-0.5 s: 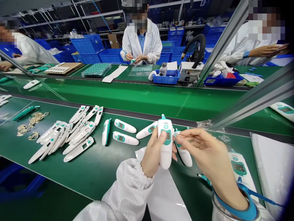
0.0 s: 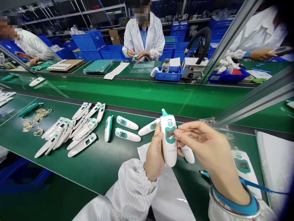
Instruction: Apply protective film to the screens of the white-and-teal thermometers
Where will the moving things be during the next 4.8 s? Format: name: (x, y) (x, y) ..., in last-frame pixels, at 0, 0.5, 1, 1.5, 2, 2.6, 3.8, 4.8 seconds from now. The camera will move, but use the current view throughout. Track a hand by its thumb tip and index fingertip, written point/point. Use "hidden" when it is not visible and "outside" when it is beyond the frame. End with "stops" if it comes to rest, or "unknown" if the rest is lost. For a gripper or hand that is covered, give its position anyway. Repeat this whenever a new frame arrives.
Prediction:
white-and-teal thermometer: (169, 139) (169, 139) (170, 141) (171, 140) (171, 139) (174, 144) (174, 143) (178, 145)
small clear protective film: (171, 133) (172, 133) (173, 134) (174, 134) (174, 134) (174, 136) (177, 133) (179, 135)
left hand: (165, 129)/(170, 122) (166, 130)/(171, 123) (165, 131)/(172, 123) (169, 131)/(173, 121) (173, 134)/(170, 120) (170, 133)/(179, 126) (169, 131)/(177, 120) (175, 133)/(176, 115)
right hand: (175, 131)/(179, 131) (176, 131)/(180, 131) (177, 132)/(182, 131) (179, 132)/(184, 131) (180, 133)/(184, 132) (191, 128)/(186, 128) (184, 129)/(191, 124) (187, 133)/(193, 127)

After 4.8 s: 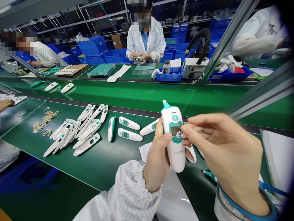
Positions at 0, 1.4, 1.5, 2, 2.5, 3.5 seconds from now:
white-and-teal thermometer: (174, 138) hidden (167, 136) (188, 99) (208, 92) (208, 92)
white glossy film backing sheet: (170, 189) (170, 189) (170, 189) (158, 169) (165, 178) (163, 182)
small clear protective film: (177, 131) (174, 130) (171, 128) hidden hidden hidden
left hand: (173, 129)/(174, 113) (177, 147)/(168, 112) (176, 142)/(165, 113) (143, 154)/(137, 144) (156, 154)/(151, 142) (155, 144)/(160, 145)
right hand: (184, 129)/(190, 123) (171, 129)/(164, 120) (169, 125)/(162, 121) (188, 91)/(189, 92) (162, 144)/(159, 139) (157, 143)/(156, 142)

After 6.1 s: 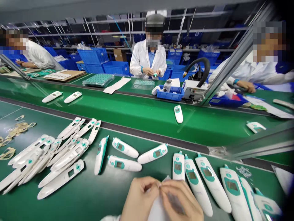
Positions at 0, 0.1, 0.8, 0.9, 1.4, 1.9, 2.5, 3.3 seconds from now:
white-and-teal thermometer: (153, 154) (153, 154) (153, 154) (153, 154) (162, 154) (174, 171) stops
white glossy film backing sheet: (159, 206) (159, 217) outside outside outside stops
small clear protective film: hidden hidden (163, 192) (169, 195) (193, 171) (179, 167) (178, 167) (177, 167)
left hand: (160, 184)/(165, 193) (161, 185)/(165, 194) (157, 181)/(160, 191) (157, 175)/(160, 179) (174, 153)/(168, 149) (167, 154)/(171, 141) (167, 157)/(167, 141) (176, 165)/(165, 142)

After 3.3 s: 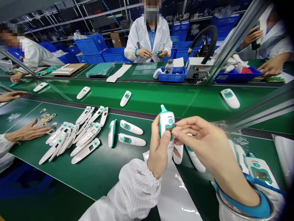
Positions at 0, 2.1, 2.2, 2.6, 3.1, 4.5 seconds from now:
white-and-teal thermometer: (167, 133) (180, 97) (185, 95) outside stops
white-and-teal thermometer: (125, 98) (125, 98) (125, 98) (147, 99) (152, 140) (158, 140)
white glossy film backing sheet: (175, 189) (175, 189) (175, 189) (165, 178) (167, 202) (170, 219)
left hand: (169, 130)/(162, 115) (156, 140)/(157, 133) (151, 145)/(153, 139) (154, 164)/(148, 147) (157, 163)/(150, 155) (162, 162)/(156, 152)
right hand: (173, 130)/(177, 127) (179, 95)/(180, 94) (182, 91)/(183, 88) (148, 102)/(151, 101) (157, 136)/(159, 136) (162, 163)/(162, 160)

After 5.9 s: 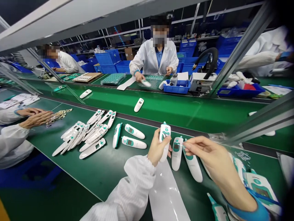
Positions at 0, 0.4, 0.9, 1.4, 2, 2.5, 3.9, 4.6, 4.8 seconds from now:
white-and-teal thermometer: (164, 142) (164, 148) (162, 147) (162, 150) (160, 152) (160, 152) (166, 159) stops
small clear protective film: (181, 144) (167, 143) (170, 142) (175, 145) (168, 147) (169, 147) (171, 150) stops
left hand: (169, 135)/(165, 130) (160, 138)/(157, 126) (162, 140)/(157, 126) (153, 133)/(160, 125) (157, 137)/(158, 125) (165, 142)/(158, 125) (168, 151)/(159, 126) (177, 166)/(164, 127) (173, 165)/(165, 126)
right hand: (184, 142)/(185, 144) (172, 141)/(173, 144) (175, 141)/(177, 143) (179, 144)/(181, 146) (174, 145)/(174, 148) (174, 146)/(174, 148) (187, 136)/(180, 139) (174, 143)/(165, 139) (171, 152)/(165, 136)

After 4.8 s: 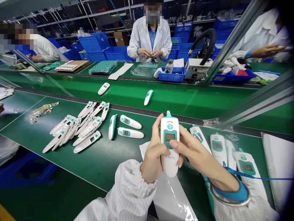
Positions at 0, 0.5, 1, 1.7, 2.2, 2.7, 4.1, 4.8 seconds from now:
white-and-teal thermometer: (170, 145) (161, 133) (182, 93) (217, 100) stops
white-and-teal thermometer: (148, 97) (148, 97) (148, 97) (152, 111) (152, 132) (157, 131) stops
white-and-teal thermometer: hidden hidden (103, 96) (103, 96) (103, 96) (103, 96) (103, 96) (134, 86)
white glossy film backing sheet: (169, 187) (169, 187) (151, 157) (159, 170) (157, 185) (162, 192) (162, 183) (153, 148)
small clear protective film: (170, 138) (165, 129) hidden hidden hidden hidden hidden hidden
small clear protective film: hidden hidden hidden hidden hidden hidden (161, 152) (180, 127)
left hand: (172, 151)/(162, 114) (160, 119)/(165, 114) (150, 141)/(155, 138) (152, 158)/(145, 142) (151, 156)/(144, 150) (155, 155)/(151, 141) (160, 144)/(160, 147) (141, 88)/(138, 87)
right hand: (169, 138)/(163, 124) (161, 141)/(158, 123) (185, 93)/(188, 91) (152, 115)/(154, 114) (157, 131)/(156, 126) (160, 154)/(161, 155) (166, 155)/(163, 156) (182, 126)/(183, 129)

